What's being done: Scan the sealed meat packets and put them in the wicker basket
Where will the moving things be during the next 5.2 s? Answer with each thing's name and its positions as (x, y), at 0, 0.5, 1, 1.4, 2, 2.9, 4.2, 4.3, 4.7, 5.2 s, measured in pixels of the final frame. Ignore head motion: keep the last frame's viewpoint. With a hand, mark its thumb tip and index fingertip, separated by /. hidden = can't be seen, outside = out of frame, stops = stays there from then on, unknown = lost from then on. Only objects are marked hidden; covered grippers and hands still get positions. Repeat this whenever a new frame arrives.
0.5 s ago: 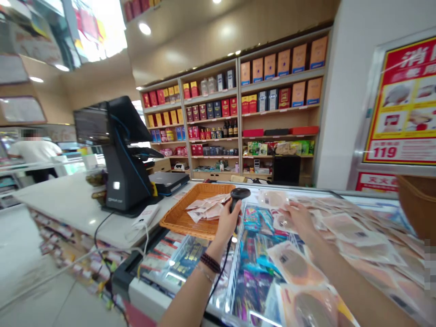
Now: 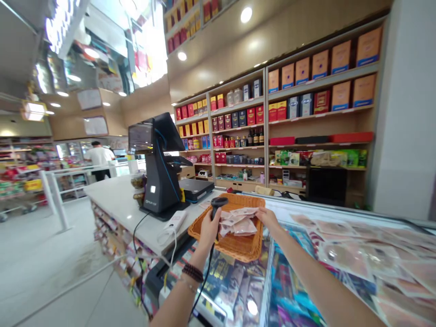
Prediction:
black handheld barcode scanner: (218, 203) (237, 207) (300, 229) (304, 241) (305, 243) (314, 246) (210, 204) (210, 205) (249, 211) (306, 232)
sealed meat packet: hidden hidden (345, 256) (337, 254) (329, 260) (351, 248) hidden hidden (245, 213) (245, 213)
left hand: (222, 206)/(218, 216) (243, 210)/(236, 222) (308, 233)/(299, 246) (311, 247)/(302, 261) (316, 251)/(304, 262) (322, 258)/(309, 268) (213, 207)/(211, 219) (214, 208)/(211, 220) (255, 216)/(249, 226) (314, 238)/(305, 250)
right hand: (252, 210)/(255, 210) (303, 226)/(301, 225) (354, 258)/(356, 252) (342, 262)/(350, 250) (330, 271)/(326, 243) (347, 250)/(367, 250) unknown

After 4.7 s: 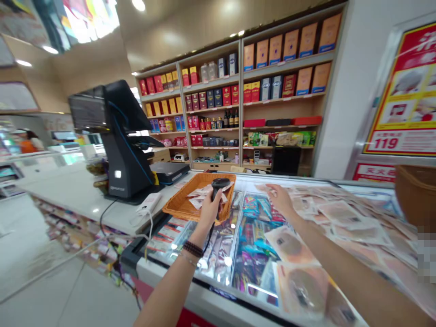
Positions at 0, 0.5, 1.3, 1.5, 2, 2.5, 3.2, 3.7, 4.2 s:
black handheld barcode scanner: (219, 184) (264, 195) (258, 199) (260, 201) (259, 200) (263, 203) (262, 201) (214, 178) (191, 182)
sealed meat packet: hidden (318, 247) (290, 218) (290, 219) (275, 194) (278, 192) (278, 194) (244, 179) (213, 185)
left hand: (224, 187)/(219, 197) (268, 198)/(262, 209) (263, 203)/(257, 213) (265, 205)/(260, 214) (263, 203)/(257, 213) (267, 207)/(260, 217) (267, 205)/(259, 215) (218, 179)/(215, 191) (196, 182)/(193, 193)
right hand: (268, 191)/(264, 186) (323, 213)/(335, 206) (282, 213)/(284, 212) (285, 223)/(287, 215) (275, 196)/(281, 195) (276, 195)/(279, 193) (278, 196)/(284, 198) (245, 179)/(252, 182) (221, 185)/(225, 185)

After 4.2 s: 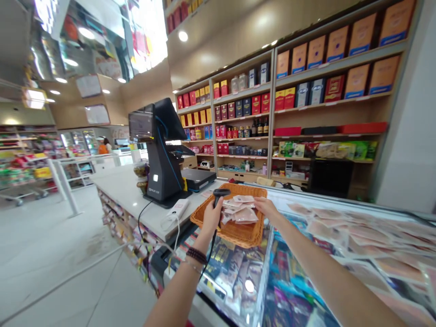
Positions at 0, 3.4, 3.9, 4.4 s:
black handheld barcode scanner: (220, 193) (319, 235) (248, 193) (216, 196)
sealed meat packet: hidden (339, 234) (284, 216) (242, 202)
left hand: (226, 194)/(221, 206) (327, 245)/(312, 254) (252, 198)/(247, 209) (222, 199)/(217, 211)
right hand: (251, 200)/(255, 200) (335, 233)/(351, 237) unknown

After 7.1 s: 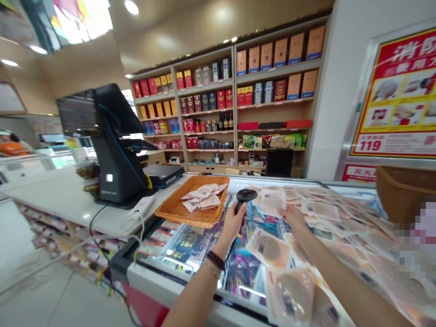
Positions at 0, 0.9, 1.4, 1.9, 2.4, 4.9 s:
black handheld barcode scanner: (245, 196) (176, 187) (204, 185) (248, 193) (253, 203) (221, 182)
sealed meat packet: (272, 202) (194, 190) (212, 192) (212, 192) (212, 192) hidden
sealed meat packet: hidden hidden hidden hidden (294, 211) (256, 186)
left hand: (247, 201)/(243, 211) (180, 189)/(179, 201) (208, 188)/(204, 199) (252, 198)/(246, 208) (257, 208)/(252, 217) (223, 187)/(220, 196)
right hand: (273, 204)/(279, 206) (206, 191)/(205, 186) (250, 181)/(251, 180) (321, 208)/(327, 204) (303, 215)/(303, 210) (253, 183)/(258, 184)

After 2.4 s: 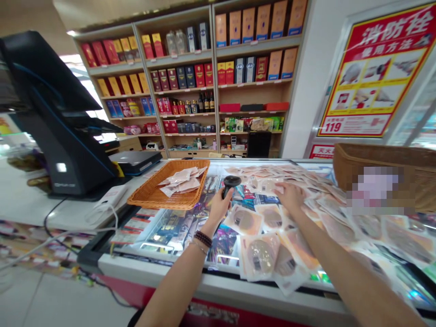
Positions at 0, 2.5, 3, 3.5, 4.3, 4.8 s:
black handheld barcode scanner: (231, 183) (198, 164) (141, 171) (160, 168) (203, 168) (218, 177)
sealed meat packet: (268, 187) (233, 166) (178, 175) (182, 175) stops
sealed meat packet: (244, 221) (244, 221) (244, 221) (244, 221) (233, 208) (236, 188)
sealed meat packet: (260, 256) (260, 256) (260, 256) (260, 256) (246, 219) (237, 204)
left hand: (234, 186)/(230, 195) (199, 168)/(198, 178) (143, 172)/(145, 184) (163, 171)/(163, 183) (208, 173)/(204, 183) (222, 180)/(219, 190)
right hand: (275, 189)/(276, 185) (231, 164)/(236, 164) (186, 171)/(189, 167) (212, 175)/(210, 171) (228, 213)/(226, 199) (235, 185)/(239, 181)

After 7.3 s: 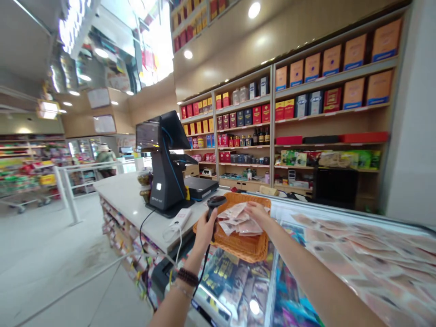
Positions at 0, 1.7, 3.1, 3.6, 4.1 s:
black handheld barcode scanner: hidden (314, 250) (310, 237) (242, 199) (217, 206)
sealed meat packet: (236, 213) (247, 216) (247, 216) hidden hidden
sealed meat packet: hidden hidden (346, 240) (269, 201) (240, 213)

